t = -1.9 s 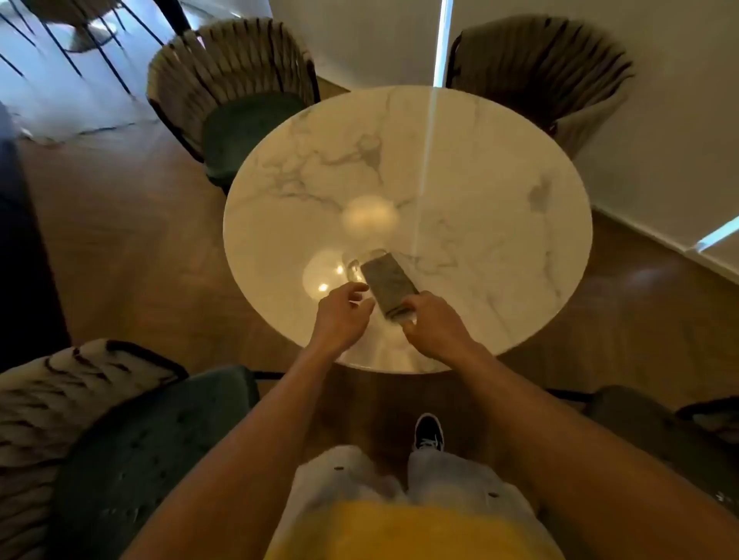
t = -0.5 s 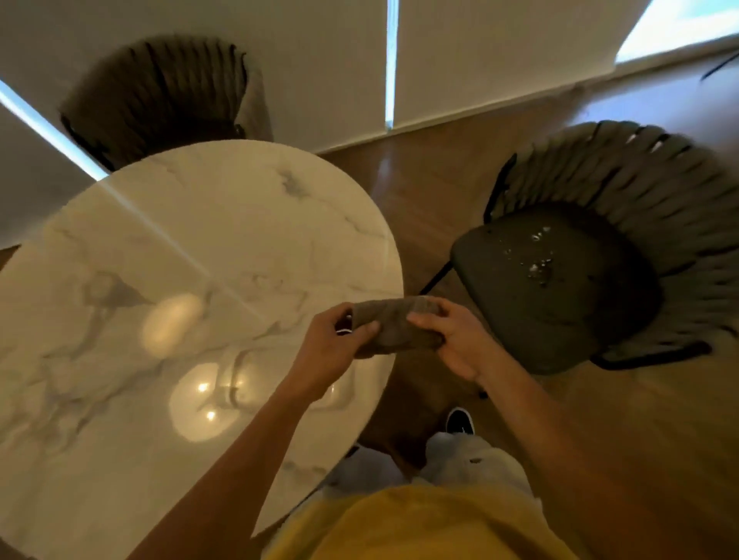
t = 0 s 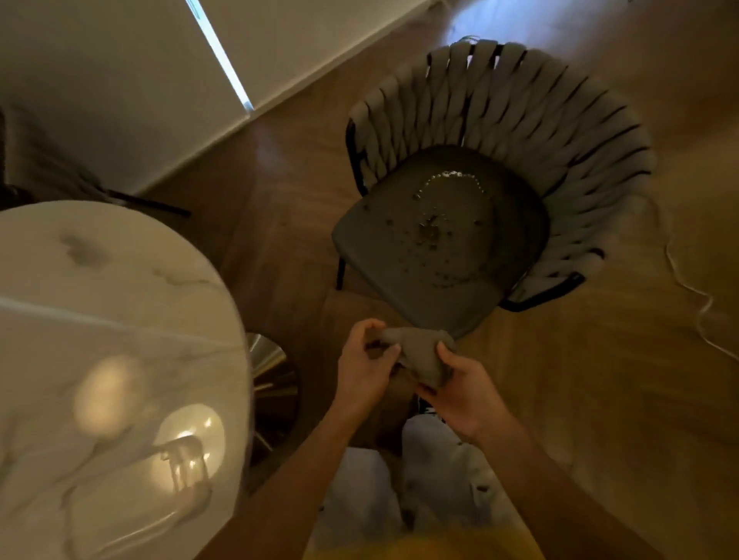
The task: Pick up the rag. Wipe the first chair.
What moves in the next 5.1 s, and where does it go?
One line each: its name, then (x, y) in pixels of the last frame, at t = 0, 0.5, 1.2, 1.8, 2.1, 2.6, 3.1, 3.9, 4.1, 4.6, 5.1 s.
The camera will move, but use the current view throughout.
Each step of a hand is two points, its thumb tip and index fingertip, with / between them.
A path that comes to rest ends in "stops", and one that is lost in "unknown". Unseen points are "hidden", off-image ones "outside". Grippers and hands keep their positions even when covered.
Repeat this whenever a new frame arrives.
folded grey rag: (418, 351) (468, 338) (416, 309) (494, 302) (428, 320) (470, 297) (418, 294) (504, 284) (467, 283) (386, 282) (507, 279)
left hand: (398, 344)/(389, 325) (446, 333)/(449, 326) (389, 276)/(375, 253) (389, 276)/(376, 253) (390, 275)/(377, 252) (391, 279)/(371, 240) (391, 277)/(372, 240) (391, 275)/(371, 239) (391, 275)/(371, 239) (381, 267)/(372, 240) (382, 266)/(372, 240)
right hand: (437, 346)/(417, 342) (474, 332)/(468, 327) (414, 323)/(419, 302) (490, 312)/(496, 296) (422, 339)/(426, 312) (470, 310)/(473, 292) (417, 313)/(418, 290) (500, 295)/(505, 281) (463, 298)/(467, 280) (387, 294)/(384, 283) (503, 290)/(507, 277)

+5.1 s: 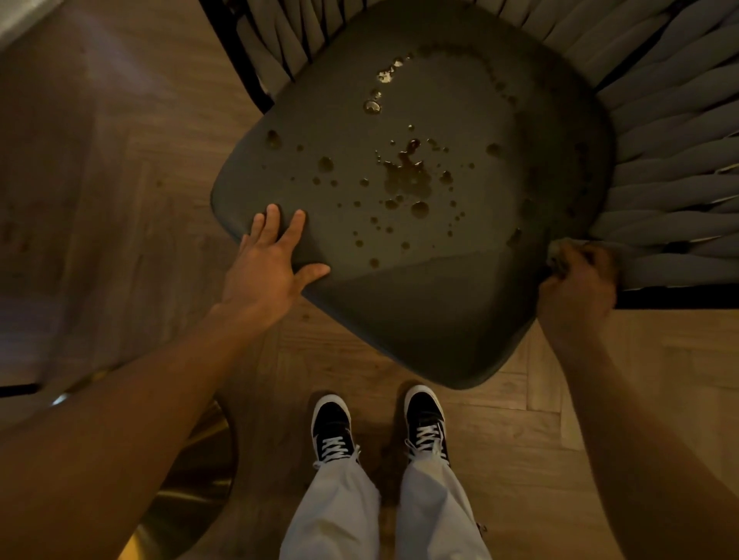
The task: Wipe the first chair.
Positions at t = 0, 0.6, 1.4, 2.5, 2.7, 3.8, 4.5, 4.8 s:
folded grey rag: (562, 254) (317, 284) (537, 241) (509, 236) (566, 227) (411, 230) (461, 216) (286, 240)
left hand: (325, 259)/(298, 206) (308, 247)/(296, 207) (307, 249)/(244, 181) (268, 225)/(243, 184) (269, 223)/(244, 182) (270, 225)/(245, 181) (270, 226)/(244, 182) (258, 218)/(244, 180)
right hand: (559, 277)/(559, 248) (315, 313)/(308, 288) (533, 275)/(528, 243) (519, 280)/(504, 237) (570, 260)/(562, 230) (425, 267)/(405, 229) (464, 246)/(454, 221) (292, 276)/(277, 250)

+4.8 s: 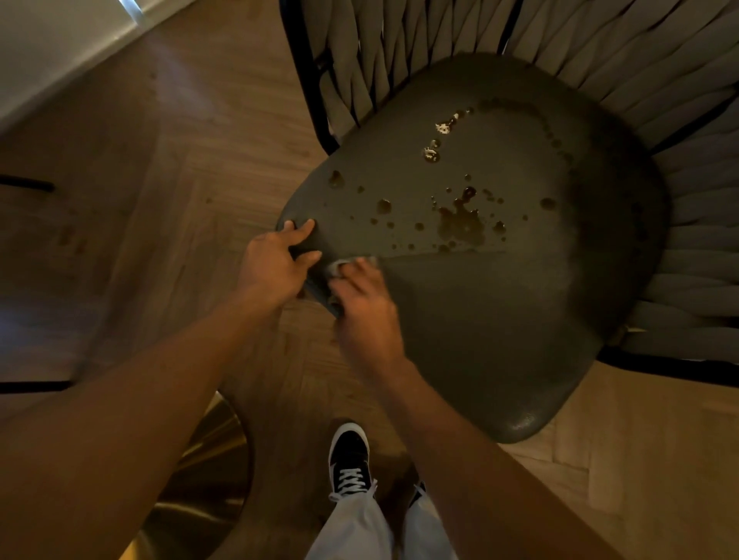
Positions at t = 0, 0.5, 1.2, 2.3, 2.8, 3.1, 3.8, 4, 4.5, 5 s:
folded grey rag: (343, 276) (446, 263) (606, 259) (489, 252) (630, 247) (504, 248) (290, 226) (364, 233) (605, 243) (554, 240)
left hand: (318, 252)/(308, 215) (315, 250)/(308, 214) (314, 254)/(307, 218) (333, 267)/(298, 221) (345, 273)/(302, 217) (345, 273)/(304, 218) (265, 240)/(269, 221) (323, 247)/(295, 224) (337, 246)/(293, 220) (340, 246)/(294, 220)
right hand: (345, 310)/(332, 285) (457, 301)/(440, 261) (606, 289)/(599, 256) (502, 293)/(484, 248) (623, 282)/(626, 245) (504, 283)/(499, 247) (290, 255)/(282, 241) (378, 264)/(361, 234) (608, 287)/(602, 240) (552, 277)/(547, 238)

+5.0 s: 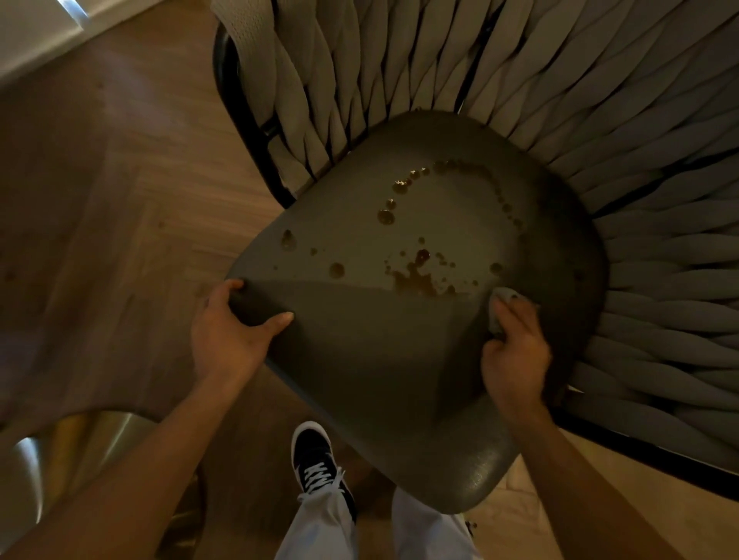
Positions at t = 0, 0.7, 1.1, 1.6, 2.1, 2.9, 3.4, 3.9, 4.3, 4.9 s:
folded grey rag: (502, 305) (230, 269) (396, 298) (581, 298) (366, 276) (398, 274) (570, 286) (333, 242) (255, 235) (497, 266)
left hand: (289, 311)/(242, 281) (235, 318)/(230, 287) (319, 319)/(248, 265) (329, 328)/(251, 266) (290, 314)/(245, 271) (304, 306)/(270, 259) (326, 315)/(274, 257) (281, 297)/(263, 262) (244, 310)/(227, 279) (353, 290)/(310, 234)
right hand: (500, 342)/(497, 302) (232, 297)/(218, 269) (413, 344)/(389, 297) (576, 333)/(580, 297) (358, 315)/(358, 270) (412, 320)/(392, 273) (563, 317)/(565, 287) (324, 277)/(326, 234) (258, 260)/(243, 229) (498, 318)/(491, 268)

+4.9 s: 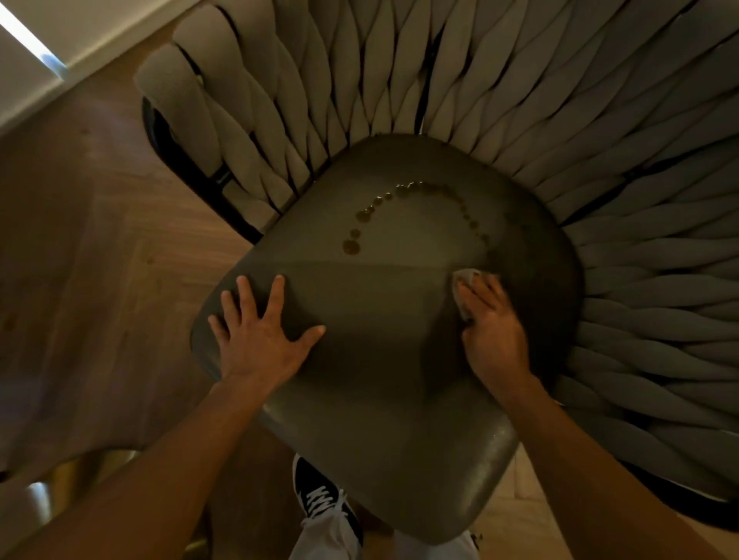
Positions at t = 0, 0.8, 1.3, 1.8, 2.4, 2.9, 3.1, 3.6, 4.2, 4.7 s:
folded grey rag: (466, 285) (396, 266) (278, 259) (518, 268) (465, 257) (258, 235) (291, 239) (496, 248) (467, 233) (282, 226)
left hand: (321, 324)/(275, 272) (317, 319)/(272, 269) (265, 302)/(251, 270) (334, 300)/(290, 250) (306, 298)/(270, 255) (281, 316)/(255, 260) (284, 301)/(259, 262) (324, 293)/(287, 236) (327, 293)/(289, 235) (272, 270)/(270, 237)
right hand: (472, 338)/(460, 288) (390, 310)/(393, 265) (288, 287)/(269, 248) (516, 314)/(509, 264) (458, 301)/(462, 260) (257, 266)/(242, 231) (297, 276)/(281, 234) (506, 286)/(490, 251) (464, 276)/(464, 233) (284, 254)/(272, 230)

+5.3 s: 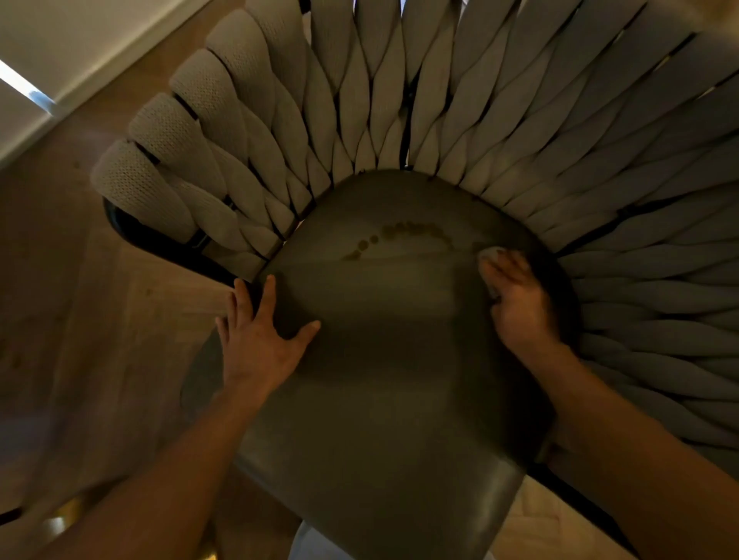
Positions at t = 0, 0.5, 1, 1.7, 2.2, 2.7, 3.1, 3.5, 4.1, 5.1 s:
folded grey rag: (492, 261) (488, 254) (305, 266) (413, 247) (511, 234) (301, 252) (327, 239) (491, 227) (403, 173) (494, 226)
left hand: (315, 319)/(267, 272) (318, 319)/(271, 273) (305, 319)/(269, 271) (338, 309)/(295, 257) (339, 309)/(296, 257) (270, 279)/(268, 251) (328, 306)/(292, 246) (347, 318)/(311, 248) (346, 318)/(312, 250) (341, 317)/(306, 267)
right hand: (502, 312)/(487, 265) (488, 293)/(487, 253) (302, 305)/(290, 263) (433, 291)/(407, 246) (510, 269)/(506, 233) (299, 292)/(290, 262) (336, 275)/(317, 234) (490, 272)/(488, 223) (396, 202)/(399, 162) (487, 271)/(494, 224)

